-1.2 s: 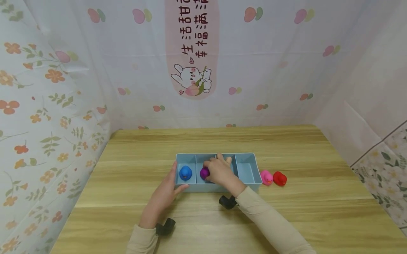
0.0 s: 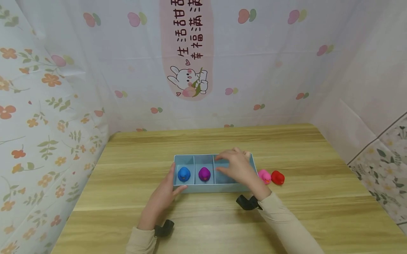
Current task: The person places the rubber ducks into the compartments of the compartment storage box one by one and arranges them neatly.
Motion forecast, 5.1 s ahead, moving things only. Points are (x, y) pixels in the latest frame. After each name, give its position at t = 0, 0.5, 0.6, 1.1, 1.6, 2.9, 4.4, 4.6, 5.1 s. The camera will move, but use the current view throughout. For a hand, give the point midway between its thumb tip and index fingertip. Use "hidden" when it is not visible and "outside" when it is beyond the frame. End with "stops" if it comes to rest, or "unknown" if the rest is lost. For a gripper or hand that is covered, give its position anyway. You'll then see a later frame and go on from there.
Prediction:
red rubber duck: (278, 178) (278, 178) (278, 178) (278, 178) (278, 178) (278, 178) (277, 169) (275, 167) (267, 163)
right hand: (217, 166) (231, 164) (236, 164) (256, 164) (274, 168) (280, 179) (279, 171) (278, 170) (270, 165)

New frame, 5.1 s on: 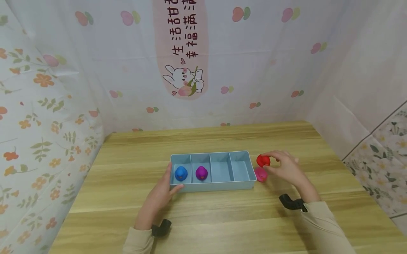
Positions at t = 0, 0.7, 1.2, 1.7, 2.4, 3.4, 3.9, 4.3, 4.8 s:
red rubber duck: (263, 161) (246, 158) (236, 160) (229, 160) (221, 166) (219, 170) stops
right hand: (266, 163) (249, 160) (237, 161) (230, 163) (222, 168) (220, 173) (220, 174) (222, 167) (233, 161)

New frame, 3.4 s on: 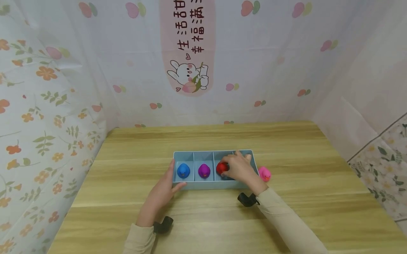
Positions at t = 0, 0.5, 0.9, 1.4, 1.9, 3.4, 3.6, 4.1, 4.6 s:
right hand: (223, 172) (224, 173) (225, 166) (237, 160) (251, 161) (267, 175) (267, 175) (267, 175) (269, 170)

